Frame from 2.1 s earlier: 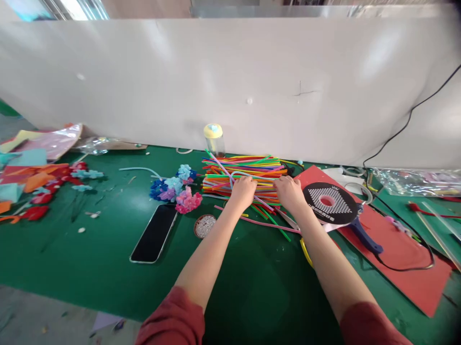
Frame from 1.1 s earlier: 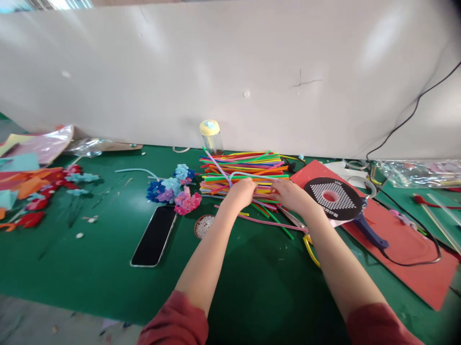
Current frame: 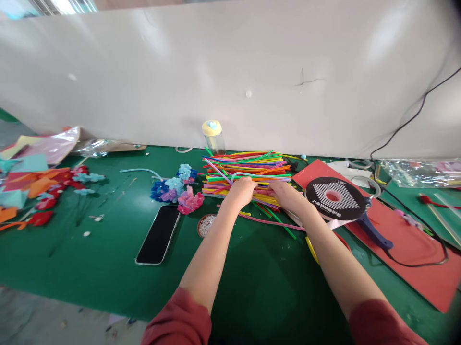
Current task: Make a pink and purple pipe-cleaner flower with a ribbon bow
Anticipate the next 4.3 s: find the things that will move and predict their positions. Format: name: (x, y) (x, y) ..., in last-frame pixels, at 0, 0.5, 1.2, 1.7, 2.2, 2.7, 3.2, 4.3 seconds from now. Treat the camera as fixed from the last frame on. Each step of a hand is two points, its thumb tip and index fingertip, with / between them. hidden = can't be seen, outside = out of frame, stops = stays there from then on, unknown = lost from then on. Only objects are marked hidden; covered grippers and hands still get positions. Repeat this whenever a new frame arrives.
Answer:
bunch of pink pipe cleaners: hidden hidden (317, 156) (244, 229) (248, 263) stops
left hand: (252, 190)/(254, 191) (251, 192)/(254, 192) (249, 189)/(251, 192) (254, 193)/(257, 190) (267, 224)/(274, 209) (256, 190)/(260, 189) (256, 196)/(260, 196) (249, 191)/(251, 193)
right hand: (272, 191)/(268, 191) (279, 190)/(271, 188) (379, 172)/(360, 174) (296, 213)/(287, 221) (303, 194)/(291, 197) (285, 191)/(276, 191) (279, 190)/(276, 190) (337, 169)/(328, 172)

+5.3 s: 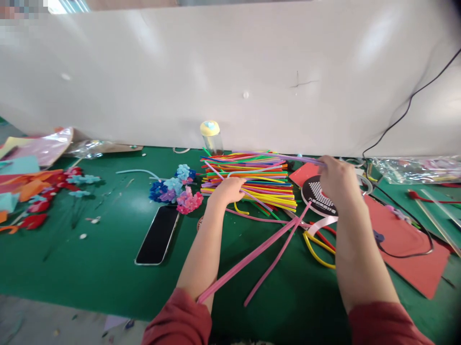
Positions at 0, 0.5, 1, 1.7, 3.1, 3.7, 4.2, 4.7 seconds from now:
bunch of pink pipe cleaners: (249, 259) (249, 259) (249, 259) (249, 259) (228, 290) (264, 253) (241, 249) (240, 249)
bunch of purple pipe cleaners: (288, 158) (240, 198) (226, 209) (244, 249) stops
left hand: (244, 192)/(247, 185) (248, 181)/(253, 185) (230, 189)/(242, 183) (175, 225)/(158, 212) (252, 298)/(245, 266) (258, 270)/(265, 258) (259, 237)/(258, 227) (245, 210)/(242, 193)
right hand: (325, 169)/(314, 165) (281, 186)/(268, 185) (304, 198)/(285, 198) (249, 220)/(242, 210) (234, 192)/(236, 182) (238, 189)/(238, 181) unknown

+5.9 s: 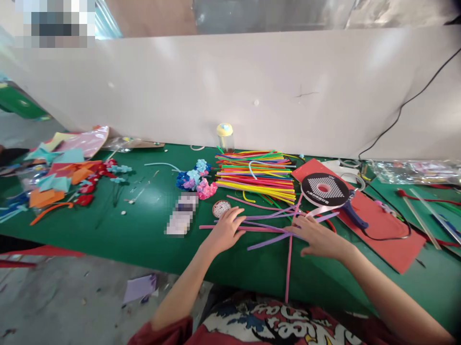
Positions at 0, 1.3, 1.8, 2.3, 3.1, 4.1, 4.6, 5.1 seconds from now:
bunch of pink pipe cleaners: (249, 229) (264, 225) (260, 230) (284, 219) (311, 175) (312, 193) (309, 193) (331, 203)
bunch of purple pipe cleaners: (277, 228) (275, 227) (271, 231) (292, 217) (329, 181) (342, 186) (349, 210) (334, 196)
left hand: (243, 228)/(247, 217) (232, 220)/(232, 214) (212, 216)/(223, 215) (255, 240)/(258, 218) (291, 213)/(294, 206) (291, 220)/(290, 224) (296, 226)/(290, 227) (289, 219)/(291, 223)
right hand: (298, 249)/(284, 231) (268, 225)/(263, 225) (272, 229)/(267, 231) (263, 227)/(258, 229) (288, 214)/(307, 156) (337, 190)/(373, 137) (402, 128)/(381, 126) (457, 138)/(430, 141)

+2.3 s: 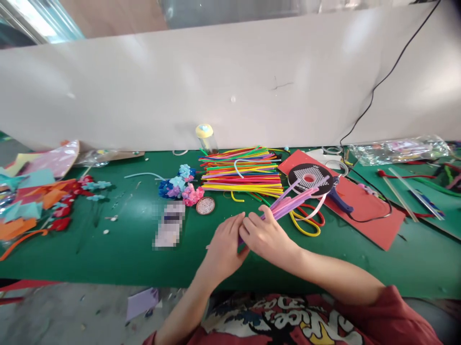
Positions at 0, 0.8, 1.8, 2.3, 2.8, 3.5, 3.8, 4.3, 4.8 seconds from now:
bunch of pink pipe cleaners: (270, 217) (286, 170) (284, 188) (287, 186) (294, 195) (249, 226) stops
bunch of purple pipe cleaners: (276, 214) (298, 175) (304, 177) (305, 199) (293, 188) (257, 231) (255, 231) (252, 230) (252, 230)
single purple pipe cleaner: hidden hidden hidden hidden hidden hidden hidden (268, 224) (278, 206)
pale pink ribbon end: (319, 205) (319, 205) (319, 205) (319, 205) (319, 205) (324, 199) (342, 201) (338, 209) (338, 209)
left hand: (243, 241)/(244, 219) (275, 210)/(278, 202) (277, 216)/(276, 220) (281, 222)/(276, 224) (273, 217)/(276, 220) (262, 235)/(264, 227) (262, 233)/(264, 228) (261, 228)/(262, 230) (248, 214)/(254, 212)
right hand: (249, 228)/(246, 229) (261, 217)/(278, 153) (298, 189)/(329, 129) (342, 120)/(318, 122) (400, 125)/(376, 131) (314, 214)/(308, 213) (334, 216)/(333, 220) (279, 224)/(277, 226) (304, 204)/(300, 203)

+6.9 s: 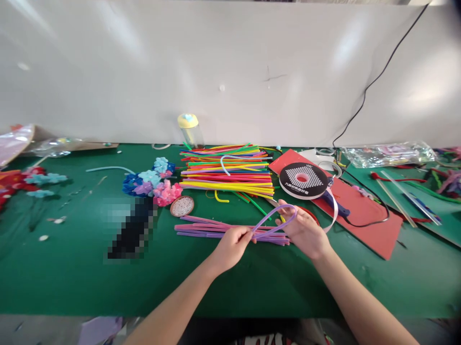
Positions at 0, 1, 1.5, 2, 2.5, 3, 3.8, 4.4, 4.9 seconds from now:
single purple pipe cleaner: (275, 217) (272, 221) (273, 221) (273, 221) (273, 223) (271, 222) (253, 201) (241, 193) (265, 186)
red and yellow scissors: (288, 214) (288, 214) (288, 214) (288, 214) (288, 214) (288, 214) (293, 222) (321, 196) (304, 185)
left hand: (254, 231)/(255, 245) (248, 232)/(255, 235) (248, 232)/(249, 247) (249, 229)/(245, 244) (249, 231)/(250, 245) (249, 230)/(248, 244) (243, 218)/(242, 228) (243, 216)/(243, 220) (257, 211)/(259, 211)
right hand: (295, 213)/(289, 216) (292, 209)/(295, 208) (293, 211)/(293, 210) (293, 211)/(296, 211) (295, 211)/(296, 211) (291, 209)/(293, 212) (307, 233)/(298, 223) (304, 201)/(312, 191) (296, 194)/(293, 192)

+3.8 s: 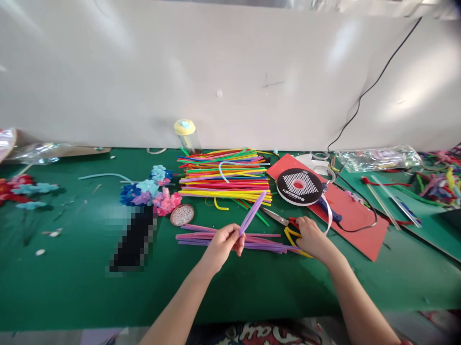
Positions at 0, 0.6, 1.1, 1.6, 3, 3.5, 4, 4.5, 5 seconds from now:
single purple pipe cleaner: (253, 212) (241, 204) (264, 197) (277, 213) (233, 204) (232, 204) (241, 212) (244, 213) (244, 215)
red and yellow scissors: (290, 226) (316, 205) (302, 197) hidden (259, 236) (259, 237) (262, 232) (263, 234) (264, 236)
left hand: (244, 230)/(243, 239) (244, 228)/(243, 231) (257, 222)/(259, 222) (263, 230)/(266, 230) (237, 202)/(235, 205) (236, 203)/(233, 206) (244, 211)/(245, 212) (244, 213)/(248, 216) (242, 213)/(248, 216)
right hand: (303, 238)/(295, 228) (300, 211)/(308, 200) (294, 208)/(290, 205) unknown

